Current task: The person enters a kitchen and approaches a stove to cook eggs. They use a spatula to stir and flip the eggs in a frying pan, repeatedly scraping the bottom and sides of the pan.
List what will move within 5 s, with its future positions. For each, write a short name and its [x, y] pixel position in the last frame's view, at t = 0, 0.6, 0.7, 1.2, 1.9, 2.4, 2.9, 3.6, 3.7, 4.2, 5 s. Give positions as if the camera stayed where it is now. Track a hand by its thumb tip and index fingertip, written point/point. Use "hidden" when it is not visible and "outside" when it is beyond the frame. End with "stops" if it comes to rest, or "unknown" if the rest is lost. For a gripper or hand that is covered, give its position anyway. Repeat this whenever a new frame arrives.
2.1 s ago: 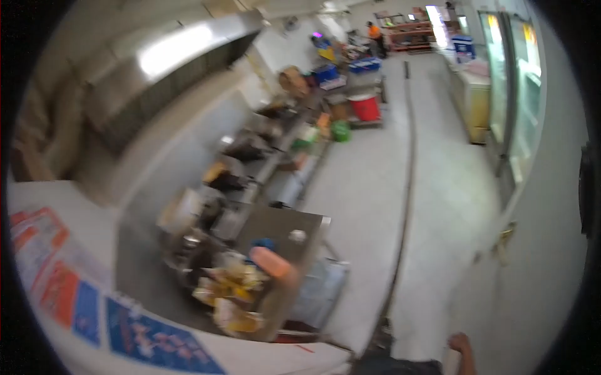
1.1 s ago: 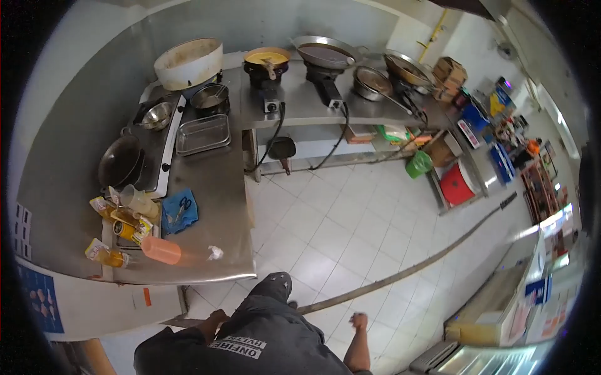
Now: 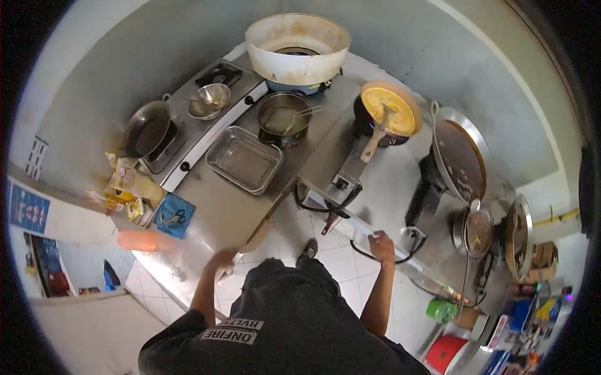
slotted spatula: [385, 118] [385, 118] [385, 118] [390, 115] [406, 110] [406, 127] [401, 107] [401, 127] [393, 124] [385, 103] [416, 123]
rectangular metal mesh tray: [244, 159] [244, 161] [244, 165] [236, 169] stops
left hand: [234, 261]/[236, 257] [231, 173]/[234, 177] [232, 179]/[238, 179] [250, 183]/[262, 183] [371, 144]/[372, 153] [370, 150]/[372, 159] [371, 148]/[372, 159] [369, 147]/[370, 158] [370, 148]/[370, 159] [340, 191]/[331, 197] [341, 185]/[343, 193]
right hand: [369, 236]/[375, 233] [387, 153]/[393, 152] [389, 134]/[396, 137] [388, 120]/[396, 118] [431, 99]/[431, 98] [425, 122]/[426, 121] [417, 103]/[418, 103] [424, 115]/[429, 119] [415, 115]/[420, 119] [402, 101]/[404, 106] [438, 108]/[438, 109]

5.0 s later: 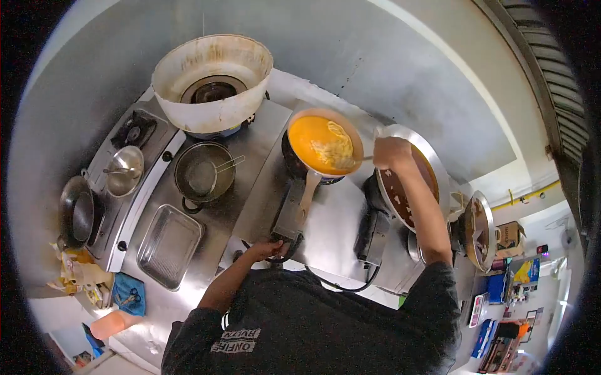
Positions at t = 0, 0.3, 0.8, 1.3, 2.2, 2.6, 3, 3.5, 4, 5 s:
slotted spatula: [356, 160] [355, 159] [346, 136] [356, 171] [341, 148] [340, 161] [314, 149] [329, 129] [357, 135] [338, 170]
left hand: [280, 237]/[284, 244] [284, 241]/[278, 244] [313, 221]/[304, 227] [310, 203]/[310, 212] [313, 193]/[311, 206] [312, 193]/[311, 203] [309, 194]/[310, 204] [306, 198]/[308, 210] stops
right hand: [383, 154]/[383, 152] [371, 163]/[370, 162] [359, 146]/[359, 146] [377, 172]/[377, 168] [355, 158]/[356, 158] [370, 159]/[371, 159] [337, 155]/[342, 159] [340, 140]/[343, 140] [368, 136]/[369, 135] [357, 176]/[357, 178]

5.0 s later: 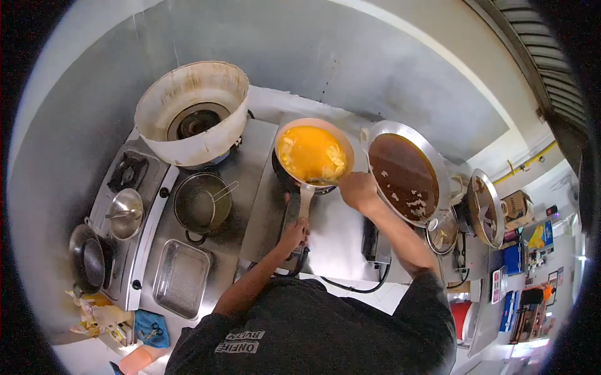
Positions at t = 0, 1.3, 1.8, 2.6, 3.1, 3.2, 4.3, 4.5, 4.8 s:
slotted spatula: [329, 182] [337, 165] [306, 163] [339, 146] [340, 176] [340, 172] [314, 158] [327, 177] [325, 174]
right hand: [349, 184]/[349, 186] [369, 154]/[374, 154] [327, 165]/[332, 168] [362, 142]/[366, 142] [353, 171]/[354, 168] [353, 172]/[354, 171] [334, 161]/[338, 157] [351, 176]/[355, 173] [344, 180]/[346, 179]

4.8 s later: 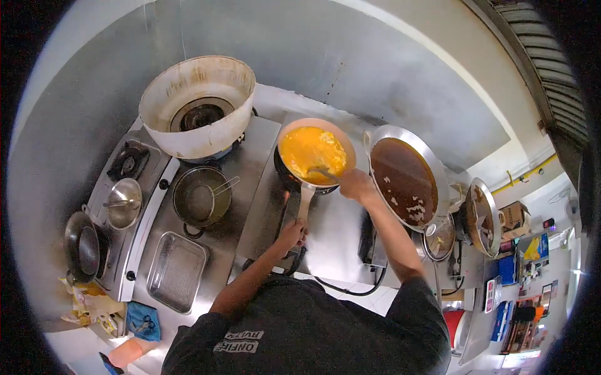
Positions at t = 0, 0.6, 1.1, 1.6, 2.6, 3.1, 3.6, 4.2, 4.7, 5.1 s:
slotted spatula: [327, 173] [319, 142] [333, 173] [307, 159] [334, 178] [340, 158] [318, 141] [336, 181] [320, 159] [316, 140]
right hand: [346, 181]/[348, 180] [332, 144]/[333, 142] [359, 164]/[366, 165] [326, 165]/[332, 171] [359, 165]/[361, 162] [355, 165]/[356, 162] [333, 145]/[334, 141] [359, 177]/[363, 175] [337, 163]/[338, 160] [333, 142]/[333, 137]

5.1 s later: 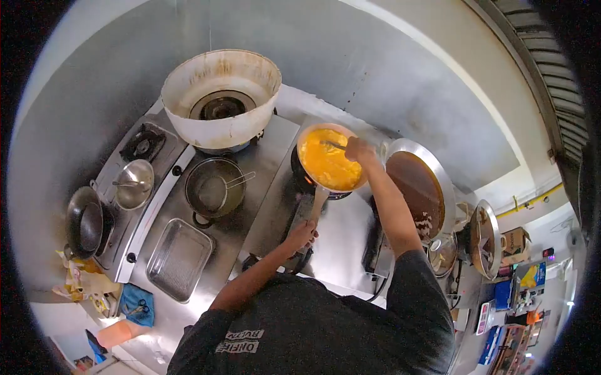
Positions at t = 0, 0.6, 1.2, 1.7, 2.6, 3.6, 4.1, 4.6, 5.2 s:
slotted spatula: [336, 145] [348, 186] [334, 153] [351, 155] [324, 151] [358, 181] [351, 152] [332, 146] [349, 187]
right hand: [353, 149]/[353, 144] [373, 183]/[374, 183] [348, 157]/[349, 154] [373, 156]/[379, 158] [338, 167]/[341, 171] [372, 182]/[373, 180] [361, 162]/[363, 162] [347, 155]/[347, 154] [369, 190]/[371, 186]

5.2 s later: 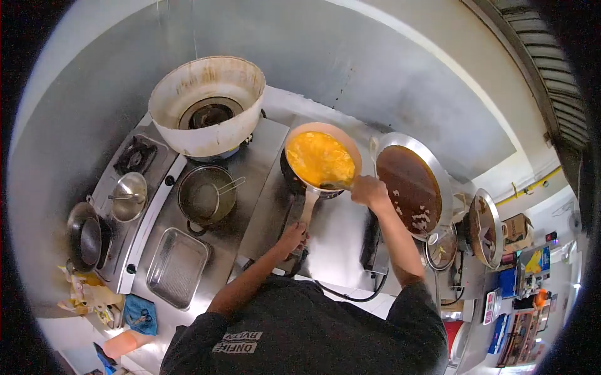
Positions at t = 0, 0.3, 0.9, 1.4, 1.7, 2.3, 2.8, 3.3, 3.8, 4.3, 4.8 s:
slotted spatula: [338, 186] [330, 169] [332, 145] [337, 183] [325, 164] [331, 142] [325, 178] [314, 147] [339, 149] [343, 181] [345, 155]
right hand: [358, 188]/[361, 183] [345, 175]/[346, 172] [350, 145]/[352, 144] [357, 178]/[361, 175] [345, 164]/[345, 162] [346, 137]/[350, 134] [344, 170]/[354, 169] [331, 150]/[337, 154] [360, 141]/[366, 142] [360, 167]/[363, 164] [354, 158]/[357, 158]

